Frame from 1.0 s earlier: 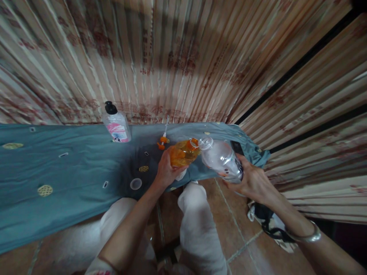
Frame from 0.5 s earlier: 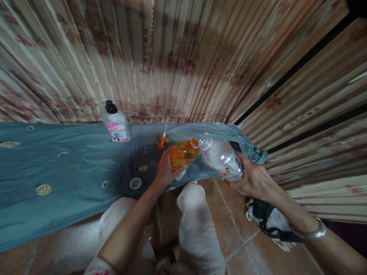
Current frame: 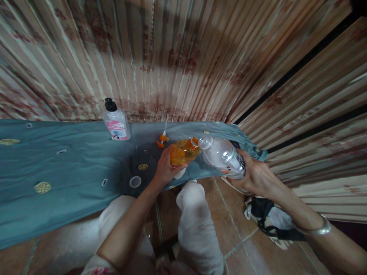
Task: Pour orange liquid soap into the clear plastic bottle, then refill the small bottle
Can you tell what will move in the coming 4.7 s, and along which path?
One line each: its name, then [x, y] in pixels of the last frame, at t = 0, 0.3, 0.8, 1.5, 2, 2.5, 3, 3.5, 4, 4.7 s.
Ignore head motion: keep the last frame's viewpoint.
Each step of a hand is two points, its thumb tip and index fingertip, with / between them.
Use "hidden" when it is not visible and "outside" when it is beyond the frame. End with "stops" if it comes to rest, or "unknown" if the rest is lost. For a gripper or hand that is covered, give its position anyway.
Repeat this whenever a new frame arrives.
right hand: [228, 174]/[233, 151] [230, 173]/[233, 150] [231, 174]/[235, 151] [231, 175]/[236, 151] [233, 174]/[236, 150] [234, 173]/[237, 149] [235, 174]/[238, 149] [236, 174]/[239, 150] [237, 176]/[239, 150] [225, 178]/[232, 155]

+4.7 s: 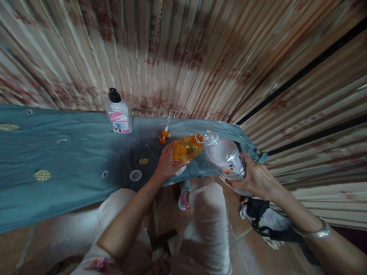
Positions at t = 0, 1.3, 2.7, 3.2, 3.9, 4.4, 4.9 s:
small orange bottle: [187, 148] [187, 148] [190, 152] [191, 154] stops
large clear bottle with orange label: [225, 157] [228, 156] [233, 165] [235, 169] [237, 168] stops
left hand: [189, 163]/[177, 142] [188, 162]/[176, 142] [189, 163]/[179, 145] [189, 165]/[182, 146] stops
right hand: [226, 177]/[235, 154] [234, 179]/[235, 156] [240, 187]/[243, 160] [243, 190]/[244, 167] [244, 190]/[247, 164] [247, 191]/[249, 164] [248, 193]/[249, 165]

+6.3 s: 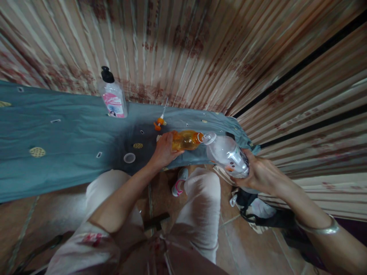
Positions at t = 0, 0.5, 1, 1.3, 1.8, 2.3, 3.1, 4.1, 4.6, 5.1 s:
large clear bottle with orange label: [227, 155] [227, 155] [225, 155] [226, 155] [227, 156] [227, 156] [227, 158] [223, 161] [225, 160] [227, 163]
right hand: [233, 176]/[237, 153] [233, 176]/[237, 153] [231, 176]/[236, 152] [232, 176]/[235, 154] [233, 176]/[235, 155] [233, 177]/[236, 155] [233, 178]/[237, 155] [223, 183]/[231, 166] [230, 184]/[233, 166] [233, 188]/[235, 169]

